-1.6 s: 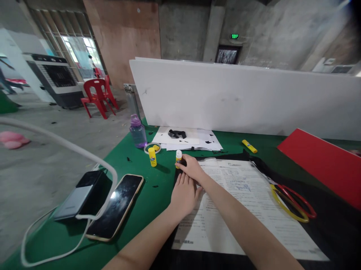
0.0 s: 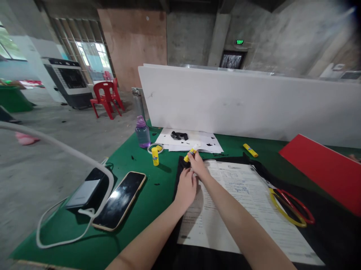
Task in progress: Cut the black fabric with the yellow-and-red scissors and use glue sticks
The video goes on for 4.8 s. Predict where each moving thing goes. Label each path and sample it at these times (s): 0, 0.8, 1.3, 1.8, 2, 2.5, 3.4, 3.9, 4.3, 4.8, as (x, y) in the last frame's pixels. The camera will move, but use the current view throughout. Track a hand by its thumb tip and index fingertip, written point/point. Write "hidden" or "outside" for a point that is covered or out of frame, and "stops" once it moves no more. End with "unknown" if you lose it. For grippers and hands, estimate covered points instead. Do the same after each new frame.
uncapped yellow glue stick: (191, 153) (190, 156) (189, 155) (180, 161) (179, 159) (178, 155) (181, 154) (181, 152) (181, 152) (180, 162)
left hand: (193, 177)/(196, 172) (197, 188)/(189, 173) (198, 190)/(192, 173) (198, 191)/(191, 175) (201, 194)/(193, 176) (202, 195)/(192, 175) (201, 194)/(191, 174) (200, 195)/(192, 176) (202, 201)/(195, 183) (204, 204)/(194, 186)
right hand: (189, 153)/(190, 153) (189, 153)/(190, 154) (186, 156)/(188, 154) (177, 166)/(182, 165) (176, 165)/(180, 165) (175, 156)/(178, 156) (178, 155)/(181, 155) (177, 153)/(180, 152) (177, 153)/(181, 152) (175, 165)/(178, 163)

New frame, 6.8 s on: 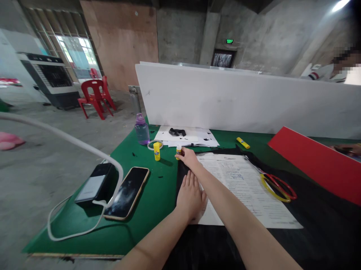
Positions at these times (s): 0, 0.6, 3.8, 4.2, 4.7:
uncapped yellow glue stick: (179, 152) (179, 151) (179, 176) (180, 164) (181, 155)
right hand: (176, 156)/(179, 153) (176, 153)/(178, 151) (177, 184)/(179, 181) (178, 171)/(179, 168) (179, 161)/(181, 158)

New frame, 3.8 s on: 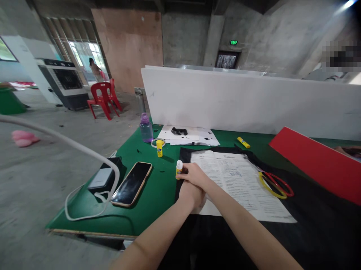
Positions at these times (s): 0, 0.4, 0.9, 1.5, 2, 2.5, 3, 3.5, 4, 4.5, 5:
uncapped yellow glue stick: (179, 170) (181, 160) (182, 152) (182, 151) (190, 148) (183, 150) (182, 146) (184, 146) (183, 145) (182, 143) (196, 139)
right hand: (177, 177)/(179, 175) (178, 166)/(180, 163) (180, 158)/(182, 155) (179, 155)/(181, 152) (186, 149)/(188, 148) (181, 152)/(183, 151) (179, 148)/(182, 147) (181, 145)/(185, 145) (180, 147)/(183, 145) (179, 145)/(182, 143) (194, 138)/(196, 140)

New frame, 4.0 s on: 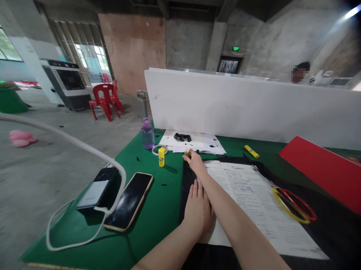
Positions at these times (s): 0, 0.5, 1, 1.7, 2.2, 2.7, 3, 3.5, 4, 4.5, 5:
uncapped yellow glue stick: (187, 154) (186, 151) (203, 148) (233, 169) (235, 169) (234, 166) (232, 168) (223, 174) (203, 172) (202, 176) (202, 176)
left hand: (215, 203)/(210, 185) (216, 205)/(212, 185) (213, 201)/(208, 184) (213, 203)/(209, 188) (213, 203)/(211, 189) (210, 195)/(209, 186) (198, 195)/(198, 185) (193, 189)/(198, 188) (190, 178)/(185, 189) (192, 174)/(187, 186) (189, 172)/(188, 166)
right hand: (184, 156)/(187, 154) (183, 154)/(186, 151) (200, 147)/(202, 149) (229, 172)/(231, 172) (230, 174)/(232, 172) (230, 172)/(232, 173) (230, 171)/(231, 173) (222, 175)/(223, 174) (204, 170)/(205, 173) (200, 174)/(198, 176) (198, 173)/(196, 178)

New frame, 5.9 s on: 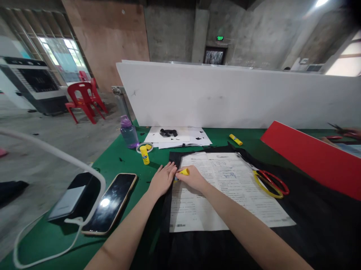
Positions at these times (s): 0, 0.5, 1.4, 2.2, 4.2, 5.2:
uncapped yellow glue stick: (183, 173) (179, 182) (175, 201) (177, 209) (186, 168) (185, 170)
left hand: (176, 169)/(177, 166) (175, 169)/(178, 166) (175, 171)/(178, 167) (178, 177)/(176, 174) (173, 171)/(172, 180) (169, 171)/(173, 165)
right hand: (178, 175)/(179, 180) (176, 185)/(174, 186) (171, 205)/(171, 204) (174, 208)/(173, 208) (187, 164)/(184, 168) (181, 169)/(178, 169)

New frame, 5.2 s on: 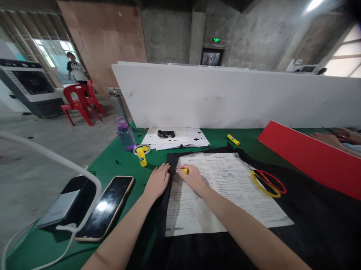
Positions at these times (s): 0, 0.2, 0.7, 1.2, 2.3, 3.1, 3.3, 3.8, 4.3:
uncapped yellow glue stick: (182, 171) (182, 172) (180, 178) (177, 190) (193, 164) (192, 160) stops
left hand: (167, 172)/(171, 166) (167, 173)/(171, 167) (168, 173)/(171, 167) (168, 174)/(172, 167) (172, 173)/(168, 165) (189, 189)/(177, 174) (191, 192)/(179, 176) (194, 191)/(179, 176) (191, 198)/(178, 179)
right hand: (178, 170)/(175, 170) (179, 171)/(175, 172) (178, 177)/(175, 180) (176, 187)/(173, 191) (195, 159)/(192, 162) (196, 157)/(190, 157) stops

